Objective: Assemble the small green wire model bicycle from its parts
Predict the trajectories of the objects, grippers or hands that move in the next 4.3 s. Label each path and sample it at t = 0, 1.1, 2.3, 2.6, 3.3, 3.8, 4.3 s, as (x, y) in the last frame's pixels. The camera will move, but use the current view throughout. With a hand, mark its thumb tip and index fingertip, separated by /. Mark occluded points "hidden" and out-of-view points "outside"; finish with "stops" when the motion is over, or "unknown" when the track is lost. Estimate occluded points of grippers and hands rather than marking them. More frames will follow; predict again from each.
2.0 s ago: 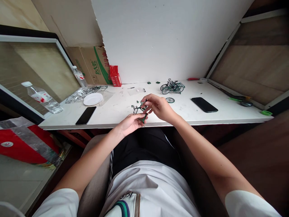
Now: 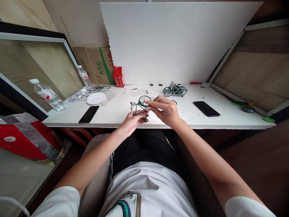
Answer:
partly assembled green model bicycle frame with one wheel: (141, 106) (132, 99) stops
small black-handled screwdriver: (148, 106) (143, 106) (143, 106) (143, 105) (143, 106) (143, 106) (158, 105)
left hand: (148, 113)/(147, 113) (141, 108)/(137, 104) stops
right hand: (148, 107)/(144, 102) (145, 107)/(149, 110) (146, 104)/(148, 108) (146, 108)/(143, 106) (144, 108)/(145, 111) (145, 107)/(144, 110) (158, 100)/(158, 104)

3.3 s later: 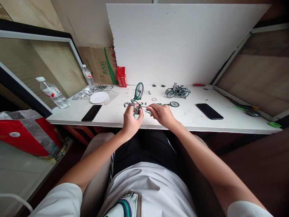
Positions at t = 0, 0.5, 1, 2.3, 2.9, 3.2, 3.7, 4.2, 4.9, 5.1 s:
partly assembled green model bicycle frame with one wheel: (136, 101) (136, 101) (136, 101) (125, 99) (128, 99) stops
small black-handled screwdriver: (146, 107) (146, 107) (161, 106) (161, 112) (161, 112) (161, 112) (161, 112) (161, 112) (173, 111) (173, 111)
small thin black ring: (154, 99) (154, 99) (154, 99) (154, 99) (154, 99) (154, 99) (152, 103) (153, 114) stops
left hand: (142, 109)/(140, 106) (142, 110)/(140, 106) (142, 108)/(140, 106) (132, 102)/(131, 104) (134, 103)/(133, 105) stops
right hand: (148, 108)/(147, 111) (148, 108)/(147, 111) (161, 101)/(160, 105) (169, 106)/(166, 106) (164, 100)/(162, 100) (154, 99)/(155, 101) (152, 101)/(151, 101) (162, 106)/(162, 108) (176, 102)/(175, 105) (176, 103)/(176, 105)

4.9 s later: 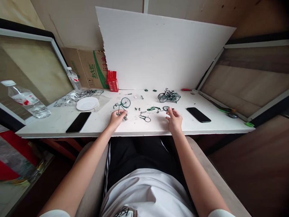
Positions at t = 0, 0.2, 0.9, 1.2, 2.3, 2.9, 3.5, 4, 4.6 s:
small black-handled screwdriver: (168, 116) (167, 116) (164, 114) (164, 115) (160, 115) (156, 117) stops
assembled green model bicycle with fenders: (170, 97) (170, 97) (170, 97) (170, 97) (170, 97) (170, 97) (171, 96) (171, 90) (178, 95)
right hand: (169, 107)/(169, 110) (170, 108)/(169, 110) (169, 109)/(167, 113) (168, 109)/(166, 115) (160, 115)/(158, 114) (179, 100)/(182, 92) (178, 98)/(176, 97) (184, 94)/(183, 92) (197, 100)/(193, 92)

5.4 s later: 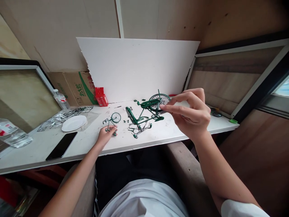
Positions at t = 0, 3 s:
partly assembled green model bicycle frame with one wheel: (112, 122) (111, 129)
assembled green model bicycle with fenders: (147, 113) (159, 107)
left hand: (118, 127)/(116, 127) (109, 125)/(106, 125)
right hand: (166, 108)/(161, 108) (171, 99)/(168, 96)

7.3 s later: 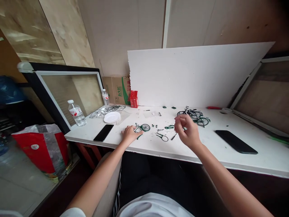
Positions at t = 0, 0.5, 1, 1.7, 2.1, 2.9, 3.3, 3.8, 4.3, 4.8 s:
partly assembled green model bicycle frame with one wheel: (140, 129) (141, 126) (144, 120) (145, 121) stops
small black-handled screwdriver: (173, 137) (173, 137) (173, 135) (158, 127) (155, 129) stops
left hand: (143, 131)/(137, 129) (142, 130)/(138, 128) (150, 128)/(141, 125) (153, 131)/(150, 126) stops
right hand: (178, 120)/(177, 120) (171, 129)/(169, 129) (174, 136)/(171, 138) (160, 129)/(160, 129) (157, 131)/(156, 130) (157, 132)/(157, 132) (157, 132)/(156, 132) (157, 132)/(156, 132) (156, 133)/(154, 131) (156, 133)/(154, 130)

